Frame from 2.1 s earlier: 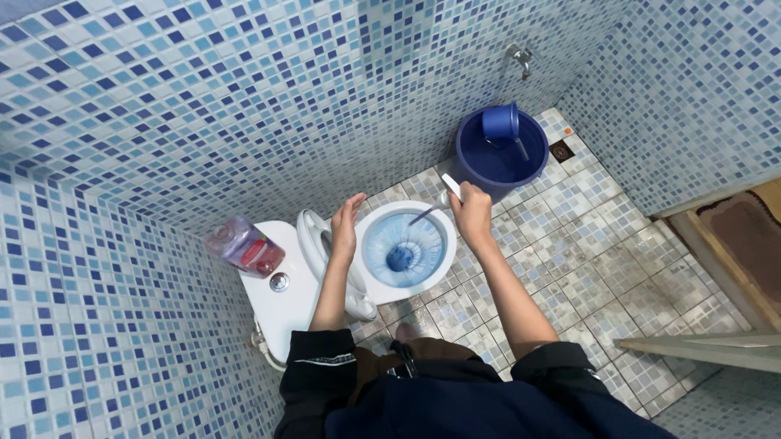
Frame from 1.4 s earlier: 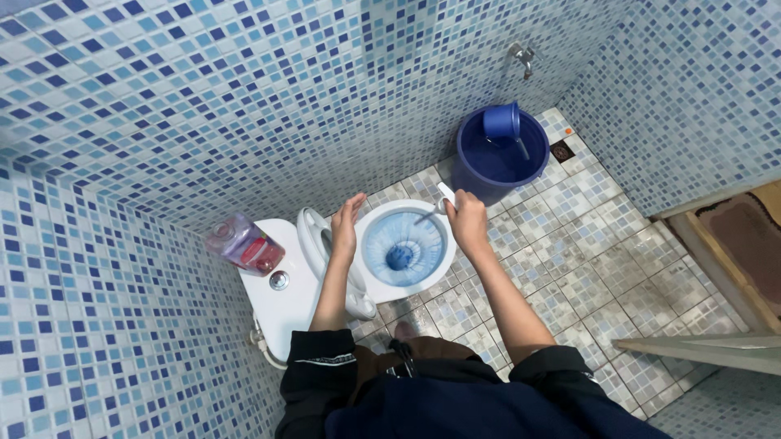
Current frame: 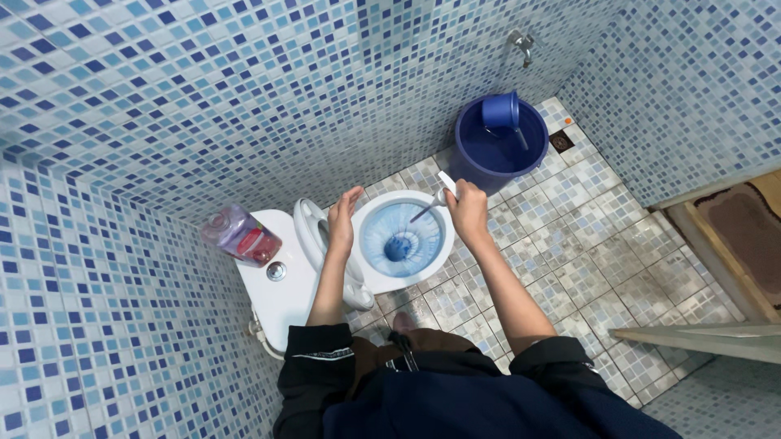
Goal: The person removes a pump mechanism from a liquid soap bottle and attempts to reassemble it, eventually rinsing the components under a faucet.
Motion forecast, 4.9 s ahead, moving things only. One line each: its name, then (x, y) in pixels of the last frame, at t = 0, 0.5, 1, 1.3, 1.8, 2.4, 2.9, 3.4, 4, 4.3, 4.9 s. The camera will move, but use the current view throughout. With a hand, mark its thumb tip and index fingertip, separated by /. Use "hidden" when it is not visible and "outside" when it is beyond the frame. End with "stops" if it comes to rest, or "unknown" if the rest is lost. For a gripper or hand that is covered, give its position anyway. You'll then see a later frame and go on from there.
white soap pump with dip tube: (443, 190) (450, 172) (448, 191) (449, 185) (453, 187) (450, 185) (435, 187) (432, 183) (427, 178) (431, 174) (429, 167)
right hand: (446, 190)/(457, 193) (453, 174)/(466, 180) (451, 192)/(462, 196) (451, 185)/(462, 190) (456, 188)/(466, 192) (451, 185)/(462, 187) (435, 191)/(449, 186) (436, 189)/(445, 183) (435, 205)/(435, 187) (428, 196)/(432, 191) (424, 204)/(426, 198)

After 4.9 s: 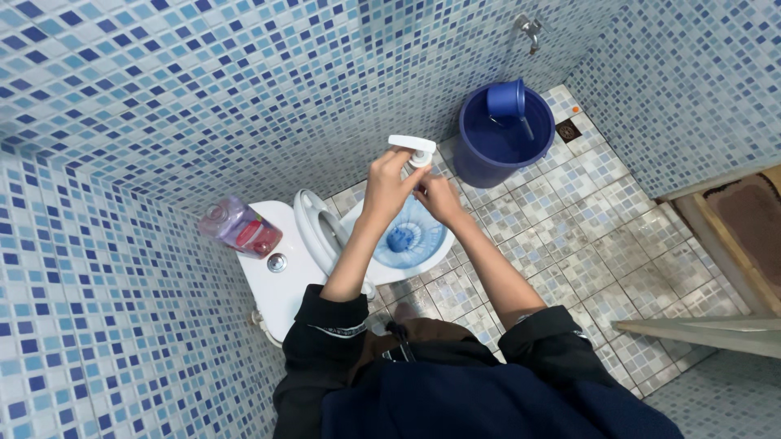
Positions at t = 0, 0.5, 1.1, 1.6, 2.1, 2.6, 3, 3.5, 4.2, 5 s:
white soap pump with dip tube: (420, 156) (422, 157) (409, 158) (375, 149) (402, 160) (421, 164) (419, 161) (396, 140) (287, 120) (123, 133)
clear soap bottle with red label: (243, 228) (243, 228) (243, 228) (243, 228) (243, 228) (243, 228) (243, 228) (243, 228) (192, 222) (201, 211)
left hand: (427, 167)/(418, 151) (429, 170)/(419, 152) (417, 170)/(408, 152) (388, 160)/(374, 144) (412, 171)/(400, 154) (425, 185)/(409, 149) (351, 195)/(338, 167) (227, 210)/(214, 190) (172, 222)/(145, 197) (175, 230)/(145, 204)
right hand: (415, 194)/(418, 188) (413, 194)/(414, 188) (420, 210)/(416, 185) (426, 207)/(422, 186) (409, 192)/(409, 166) (416, 181)/(413, 174) (408, 178)/(417, 173) (382, 160)/(389, 157) (260, 134)/(271, 131) (108, 158)/(133, 154)

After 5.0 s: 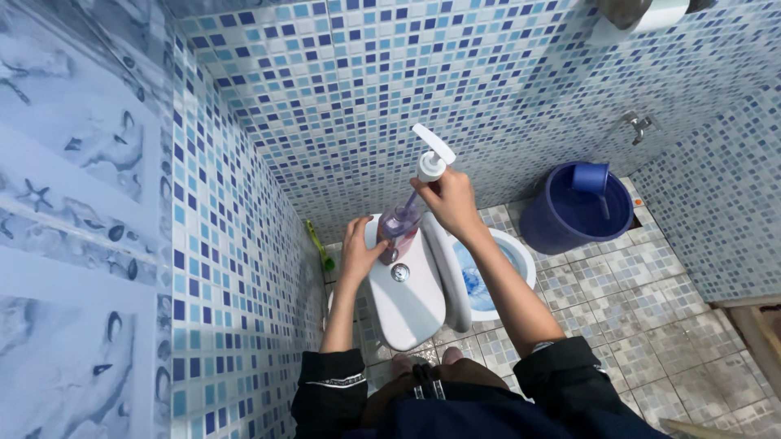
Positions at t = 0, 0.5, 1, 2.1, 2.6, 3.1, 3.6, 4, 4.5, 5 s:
white soap pump with dip tube: (431, 165) (392, 187) (386, 186) (381, 196) stops
clear soap bottle with red label: (395, 232) (385, 220) (384, 213) (380, 217) stops
left hand: (386, 244)/(369, 217) (390, 229)/(373, 198) (394, 221)/(373, 191) stops
right hand: (414, 181)/(426, 181) (388, 205)/(393, 199) (384, 215)/(387, 193) (382, 207)/(378, 192) (375, 207)/(388, 198) (373, 209)/(388, 195) (379, 210)/(391, 190) (382, 216)/(388, 199) (376, 214)/(385, 193) (376, 210)/(386, 197)

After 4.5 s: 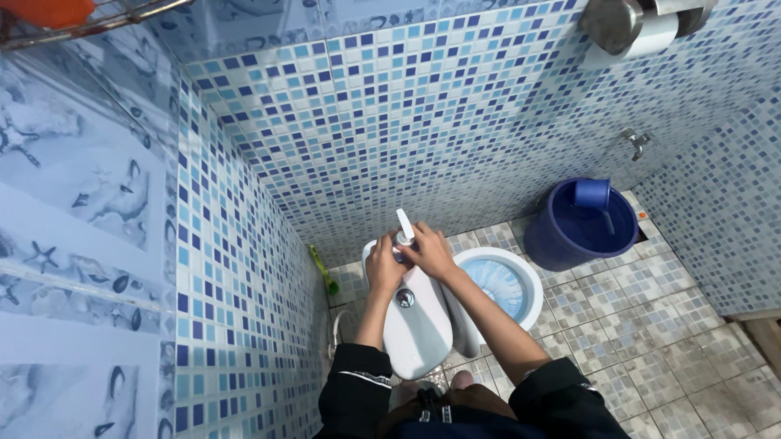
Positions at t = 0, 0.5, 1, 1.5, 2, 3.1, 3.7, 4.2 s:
white soap pump with dip tube: (405, 233) (405, 233) (406, 235) (407, 240) (423, 251) outside outside outside
clear soap bottle with red label: (400, 254) (399, 254) (399, 255) (407, 255) (424, 265) outside outside outside
left hand: (413, 258)/(396, 231) (415, 258)/(394, 232) (410, 257)/(394, 233) (413, 260)/(392, 240) (436, 272)/(411, 255) outside outside outside
right hand: (397, 251)/(406, 229) (398, 246)/(408, 232) (396, 247)/(406, 235) (409, 259)/(414, 229) (433, 275)/(418, 245) outside outside outside

